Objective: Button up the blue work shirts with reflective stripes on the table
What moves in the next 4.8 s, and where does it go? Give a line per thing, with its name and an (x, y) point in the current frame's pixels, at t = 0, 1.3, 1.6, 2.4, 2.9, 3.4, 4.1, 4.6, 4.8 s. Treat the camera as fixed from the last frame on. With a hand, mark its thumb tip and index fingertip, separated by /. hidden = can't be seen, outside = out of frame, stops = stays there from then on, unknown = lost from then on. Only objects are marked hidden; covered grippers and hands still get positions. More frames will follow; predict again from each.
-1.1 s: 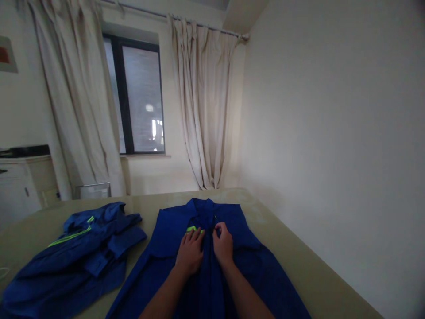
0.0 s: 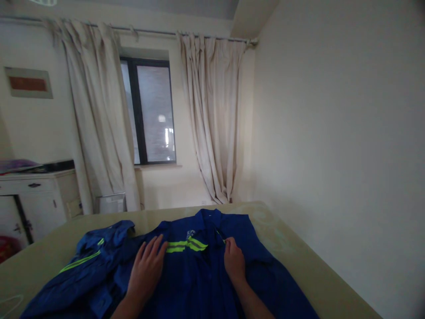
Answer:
blue work shirt with reflective stripes: (207, 270) (217, 299) (220, 295) (224, 296) (222, 310) outside outside (121, 298) (113, 292)
left hand: (152, 257)/(161, 239) (191, 293)/(188, 271) (192, 274)/(190, 260) outside outside/(220, 317) outside (204, 299)/(213, 286) (113, 219)/(113, 202) (105, 260)/(121, 233)
right hand: (228, 241)/(223, 243) (294, 231)/(292, 222) outside unknown

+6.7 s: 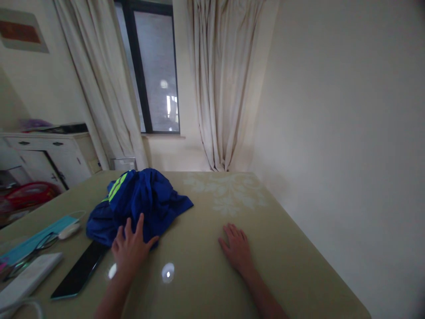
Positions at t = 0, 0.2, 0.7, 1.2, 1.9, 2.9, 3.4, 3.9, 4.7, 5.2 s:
blue work shirt with reflective stripes: (146, 202) (145, 204) (176, 237) (180, 245) (197, 240) (213, 234) (210, 235) (211, 243) (215, 239) (211, 226)
left hand: (154, 233)/(141, 218) (145, 230)/(149, 227) (194, 242)/(199, 229) (155, 218)/(148, 208) (162, 220)/(152, 210) (183, 224)/(181, 213) (184, 243)/(185, 244) (189, 211)/(193, 211) (185, 177)/(185, 183) (190, 180)/(190, 176)
right hand: (221, 240)/(223, 228) (221, 239)/(223, 228) (219, 247)/(228, 221) (226, 240)/(223, 241) (219, 213)/(224, 203) unknown

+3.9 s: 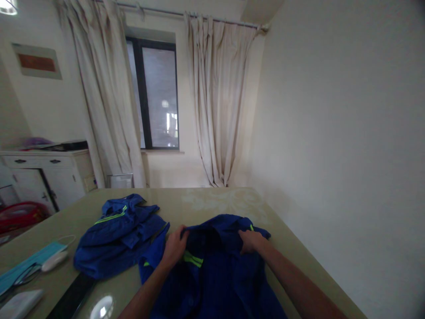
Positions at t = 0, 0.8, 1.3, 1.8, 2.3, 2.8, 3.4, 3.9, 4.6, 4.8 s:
blue work shirt with reflective stripes: (212, 270) (216, 265) (212, 252) (212, 257) (212, 243) (213, 240) (214, 239) (215, 228) stops
left hand: (188, 232)/(192, 232) (185, 196)/(185, 202) (190, 198)/(190, 193) (199, 295)/(202, 265) (194, 238)/(201, 224) (189, 261)/(193, 255) (210, 251)/(208, 236) (203, 232)/(203, 221) (202, 252)/(203, 239) (210, 285)/(215, 253)
right hand: (237, 252)/(238, 238) (251, 199)/(251, 202) (224, 193)/(225, 191) (233, 299)/(230, 269) (220, 239)/(223, 226) (221, 224)/(224, 215) (226, 220)/(226, 217) (207, 256)/(211, 235) unknown

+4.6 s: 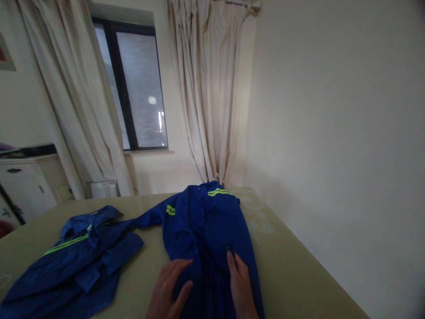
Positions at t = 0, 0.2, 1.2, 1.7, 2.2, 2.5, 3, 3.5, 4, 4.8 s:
blue work shirt with reflective stripes: (207, 244) (207, 245) (207, 248) stops
left hand: (189, 282)/(192, 261) outside/(208, 277) (189, 274)/(189, 280) (188, 274)/(190, 282) (178, 268)/(183, 267) (194, 290)/(200, 287) (192, 296)/(202, 293) (196, 294)/(202, 292) (197, 289)/(203, 285) (195, 287)/(199, 286)

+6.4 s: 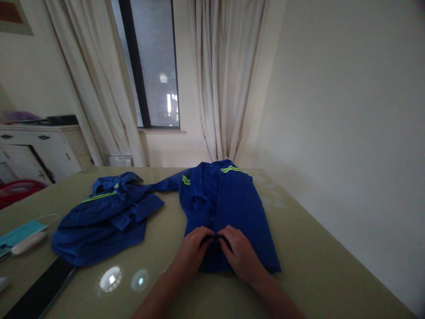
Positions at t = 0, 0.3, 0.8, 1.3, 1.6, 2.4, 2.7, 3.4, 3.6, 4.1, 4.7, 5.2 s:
blue work shirt with reflective stripes: (224, 211) (225, 211) (225, 212) (224, 213) (218, 213) (223, 231) (222, 243) (220, 244) (221, 236) (218, 232) stops
left hand: (211, 238)/(216, 238) (212, 237)/(216, 239) (215, 241)/(215, 241) (194, 251)/(205, 223) (175, 241)/(180, 231) (124, 294)/(159, 252) outside/(151, 294) (209, 233)/(210, 234) (213, 241)/(212, 238) (214, 242)/(218, 239) (221, 240)/(223, 240) (215, 235)/(217, 234)
right hand: (221, 239)/(215, 239) (221, 239)/(215, 240) (219, 232)/(220, 243) (227, 225)/(226, 227) (240, 259)/(236, 240) (327, 300)/(295, 266) (341, 298)/(308, 270) (221, 238)/(224, 237) (223, 236)/(224, 240) (216, 231)/(218, 239) (218, 227)/(219, 236) (228, 238)/(222, 231)

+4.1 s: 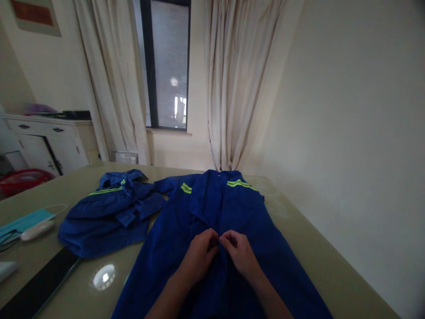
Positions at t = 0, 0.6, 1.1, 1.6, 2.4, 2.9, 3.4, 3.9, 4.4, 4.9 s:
blue work shirt with reflective stripes: (220, 237) (220, 236) (220, 240) (219, 243) (220, 245) (220, 236) (221, 235) (220, 238) (219, 243) (218, 245)
left hand: (216, 248)/(220, 245) (224, 246)/(226, 247) (217, 240)/(220, 240) (221, 236)/(222, 241) (210, 242)/(215, 242) (215, 252)/(217, 253) (215, 245)/(219, 250) (216, 243)/(220, 247) (215, 241)/(219, 244) (219, 242)/(214, 248)
right hand: (219, 237)/(220, 245) (221, 233)/(222, 242) (231, 245)/(224, 237) (216, 245)/(222, 242) (226, 243)/(223, 242) (225, 247)/(221, 246) (223, 247)/(220, 247) (222, 239)/(219, 245) (221, 245)/(218, 245) (222, 246)/(219, 245)

